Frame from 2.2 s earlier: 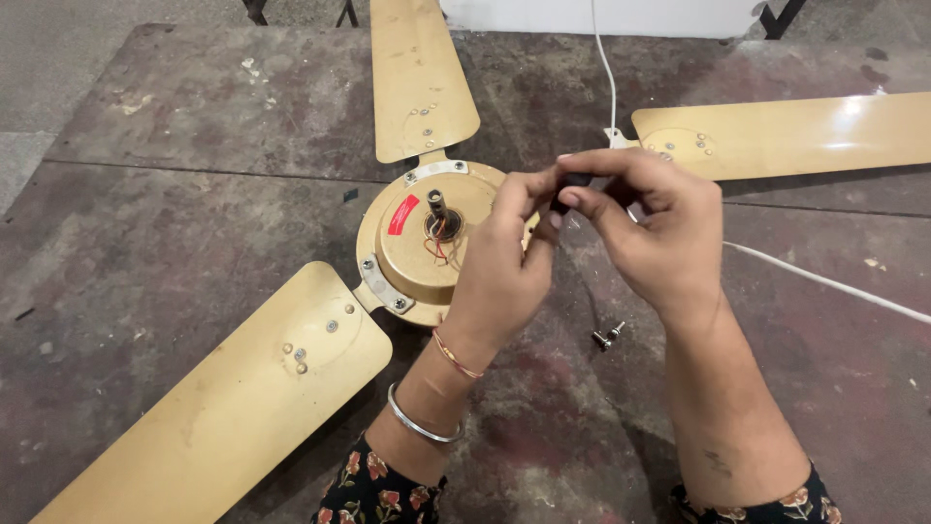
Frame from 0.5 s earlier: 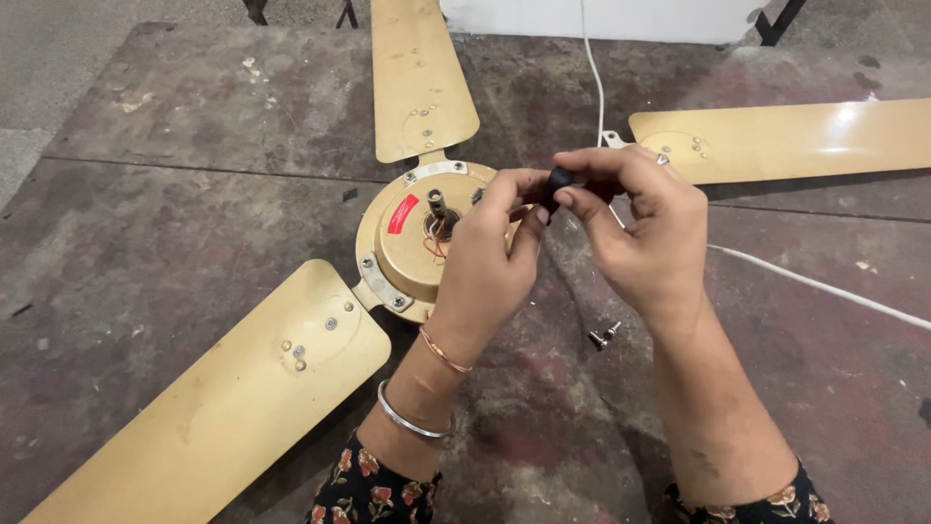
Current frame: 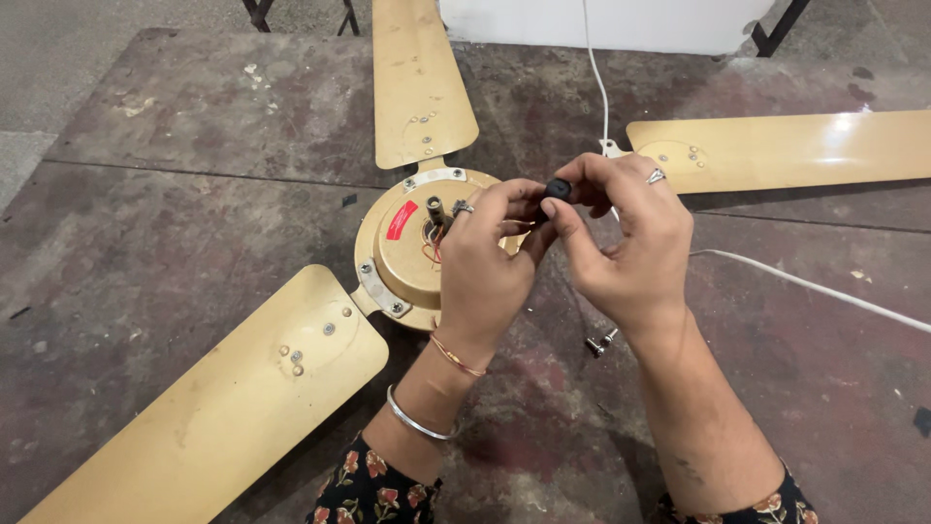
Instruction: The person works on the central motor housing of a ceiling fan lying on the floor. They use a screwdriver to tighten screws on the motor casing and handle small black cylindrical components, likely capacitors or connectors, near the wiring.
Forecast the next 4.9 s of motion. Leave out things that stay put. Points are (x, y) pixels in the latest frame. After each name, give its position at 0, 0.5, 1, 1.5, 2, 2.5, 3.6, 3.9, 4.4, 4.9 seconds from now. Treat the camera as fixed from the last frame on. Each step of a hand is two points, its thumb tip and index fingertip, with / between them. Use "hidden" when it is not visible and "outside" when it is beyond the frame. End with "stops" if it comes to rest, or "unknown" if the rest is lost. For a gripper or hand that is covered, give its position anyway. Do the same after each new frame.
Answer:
black-handled screwdriver: (551, 201) (556, 224) (552, 224) (554, 217) (547, 216) (555, 219) (557, 207) (548, 211) (538, 209) (537, 220)
left hand: (555, 216)/(539, 186) (525, 244)/(547, 181) (542, 273)/(512, 157) (553, 238)/(535, 186) (548, 232)/(526, 181) (562, 231)/(529, 183) (541, 226)/(535, 170) (552, 229)/(537, 177) (540, 232)/(533, 185) (560, 245)/(543, 166)
right hand: (552, 200)/(571, 173) (565, 221)/(551, 186) (563, 211)/(563, 174) (526, 225)/(585, 204) (557, 218)/(558, 196) (558, 228)/(556, 196) (560, 212)/(573, 176) (526, 216)/(578, 189) (521, 215)/(562, 177) (548, 210)/(544, 171)

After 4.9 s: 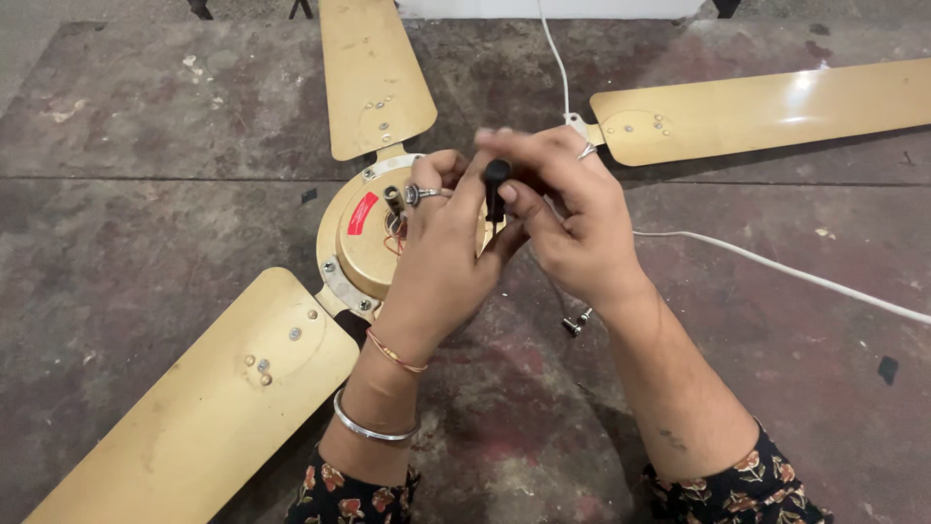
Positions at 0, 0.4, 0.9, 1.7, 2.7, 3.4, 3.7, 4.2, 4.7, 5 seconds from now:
black-handled screwdriver: (495, 201) (509, 186) (507, 202) (511, 190) (521, 192) (518, 196) (510, 195) (494, 187) (520, 195) (504, 197)
left hand: (521, 225)/(497, 143) (507, 211)/(480, 116) (512, 225)/(495, 139) (509, 215)/(490, 157) (517, 226)/(511, 170) (517, 229)/(503, 174) (507, 212)/(479, 149) (494, 204)/(479, 152) (522, 225)/(509, 183) (486, 205)/(466, 153)
right hand: (504, 189)/(495, 149) (494, 189)/(506, 132) (483, 213)/(531, 180) (495, 208)/(537, 150) (505, 195)/(545, 163) (488, 200)/(542, 173) (533, 211)/(518, 171) (509, 204)/(512, 140) (495, 191)/(552, 170) (527, 192)/(518, 167)

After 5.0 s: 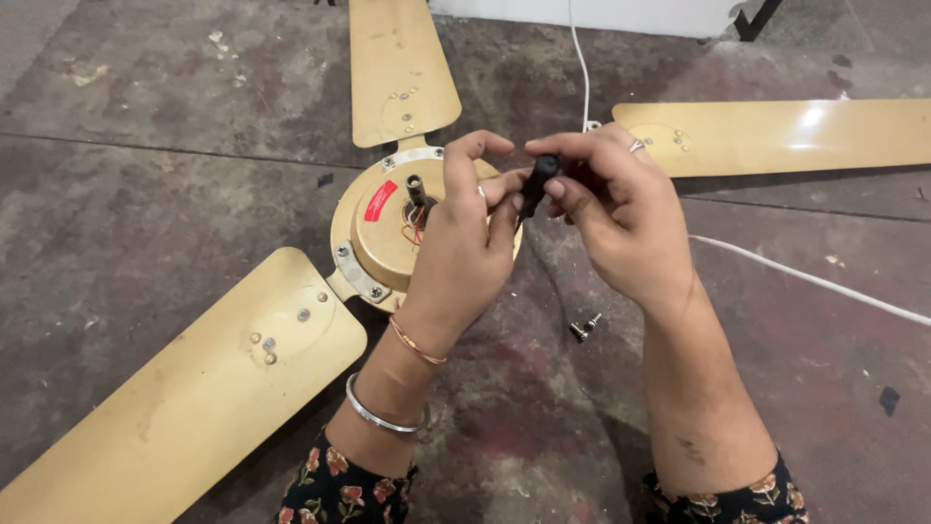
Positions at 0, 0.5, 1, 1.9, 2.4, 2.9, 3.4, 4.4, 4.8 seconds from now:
black-handled screwdriver: (532, 194) (535, 188) (528, 201) (551, 191) (557, 175) (557, 179) (552, 191) stops
left hand: (513, 201)/(499, 146) (529, 205)/(502, 133) (487, 253)/(462, 189) (474, 266)/(473, 222) (470, 267)/(475, 238) (479, 268)/(479, 235) (473, 276)/(488, 238) stops
right hand: (557, 190)/(550, 165) (530, 202)/(547, 148) (542, 174)/(533, 146) (564, 153)/(571, 102) (550, 145)/(575, 94) (569, 149)/(572, 110) (559, 163)/(567, 105) (572, 158)/(560, 112) (558, 160)/(558, 118)

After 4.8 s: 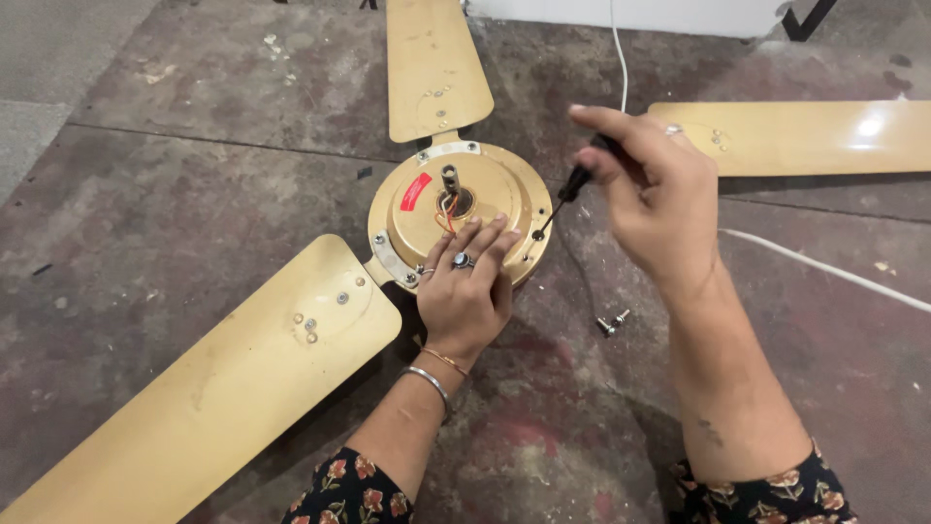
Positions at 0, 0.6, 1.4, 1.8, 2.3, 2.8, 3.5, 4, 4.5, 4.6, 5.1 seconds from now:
left hand: (496, 265)/(512, 234) (495, 263)/(510, 231) (496, 261)/(512, 233) (496, 262)/(512, 232) (497, 258)/(514, 232) (495, 258)/(513, 229) (534, 256)/(523, 213) (536, 258)/(521, 208) (536, 258)/(516, 196) stops
right hand: (580, 151)/(580, 110) (593, 140)/(597, 107) (585, 145)/(590, 107) (581, 147)/(575, 114) (571, 156)/(578, 121) (595, 150)/(590, 114) (579, 165)/(583, 105) (584, 172)/(578, 103) (575, 165)/(581, 110) (576, 170)/(583, 113) (590, 162)/(583, 123)

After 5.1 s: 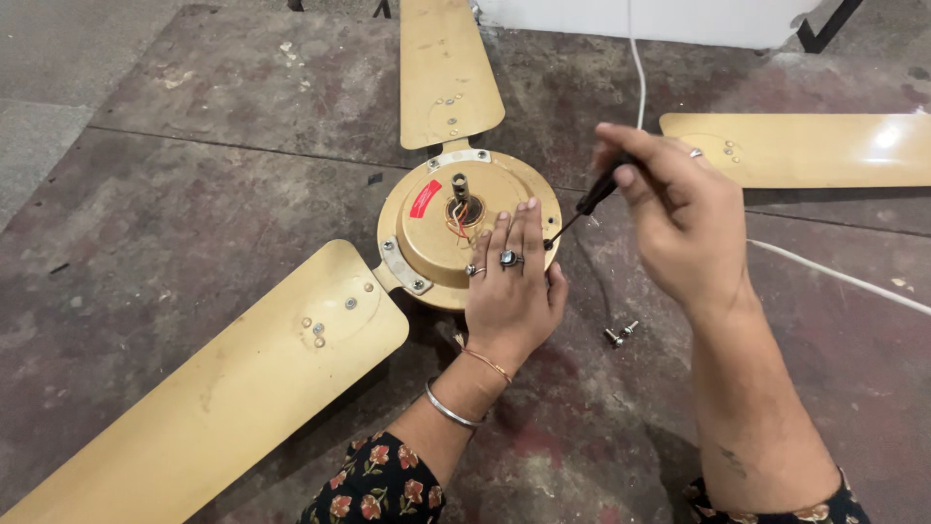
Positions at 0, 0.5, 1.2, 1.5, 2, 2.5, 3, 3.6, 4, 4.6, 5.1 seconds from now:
left hand: (552, 266)/(529, 205) (553, 264)/(528, 202) (557, 260)/(531, 198) (552, 260)/(527, 198) (554, 263)/(528, 201) (552, 263)/(529, 199) (552, 258)/(531, 197) (555, 261)/(533, 198) (592, 232)/(582, 185) (576, 199)/(560, 158) (596, 219)/(590, 176)
right hand: (613, 172)/(607, 132) (600, 173)/(600, 139) (628, 150)/(626, 125) (617, 151)/(621, 118) (612, 162)/(603, 141) (604, 158)/(618, 129) (614, 160)/(621, 124) (610, 172)/(612, 143) (583, 187)/(619, 160) (603, 198)/(590, 162) (571, 204)/(618, 174)

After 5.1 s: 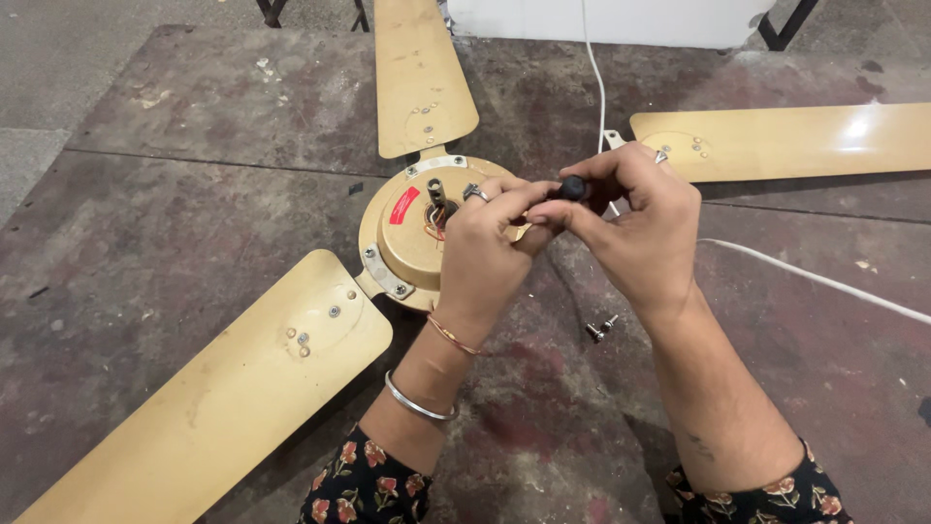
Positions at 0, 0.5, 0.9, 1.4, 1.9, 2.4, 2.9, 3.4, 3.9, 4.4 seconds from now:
black-handled screwdriver: (559, 202) (552, 204) (555, 204) (558, 210) (552, 206) (543, 194) (550, 209) (529, 190) (542, 197) (532, 200)
left hand: (561, 220)/(553, 179) (533, 215)/(531, 153) (556, 221)/(539, 160) (566, 224)/(535, 159) (545, 221)/(531, 155) (539, 209)/(520, 144) (566, 228)/(531, 154) (522, 196)/(527, 152) (559, 207)/(540, 165) (509, 202)/(534, 154)
right hand: (536, 206)/(579, 176) (547, 199)/(554, 167) (533, 208)/(580, 179) (541, 203)/(592, 175) (548, 202)/(558, 169) (562, 199)/(567, 153) (531, 217)/(572, 184) (541, 210)/(537, 181) (547, 209)/(565, 195) (546, 202)/(546, 167)

